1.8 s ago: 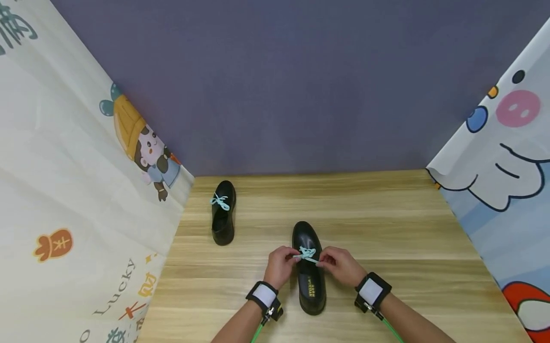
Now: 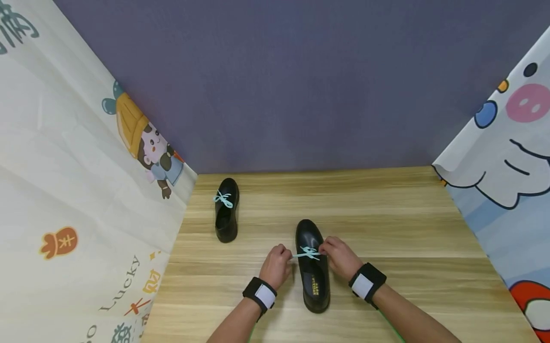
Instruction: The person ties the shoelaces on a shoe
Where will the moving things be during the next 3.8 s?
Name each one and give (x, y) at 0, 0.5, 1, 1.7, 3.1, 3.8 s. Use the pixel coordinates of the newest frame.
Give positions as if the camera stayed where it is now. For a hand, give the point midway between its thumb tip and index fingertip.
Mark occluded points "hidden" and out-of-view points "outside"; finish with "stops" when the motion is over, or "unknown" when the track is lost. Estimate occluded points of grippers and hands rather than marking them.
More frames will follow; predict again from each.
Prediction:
black leather shoe: (313, 266) (313, 266) (313, 266) (311, 267) (296, 242) (274, 220)
light blue shoelace: (309, 252) (309, 252) (310, 252) (306, 251) (290, 230) (270, 209)
left hand: (290, 263) (295, 257) (303, 241) (330, 265) (312, 256) (285, 229)
right hand: (326, 255) (323, 254) (318, 266) (339, 256) (344, 266) (344, 269)

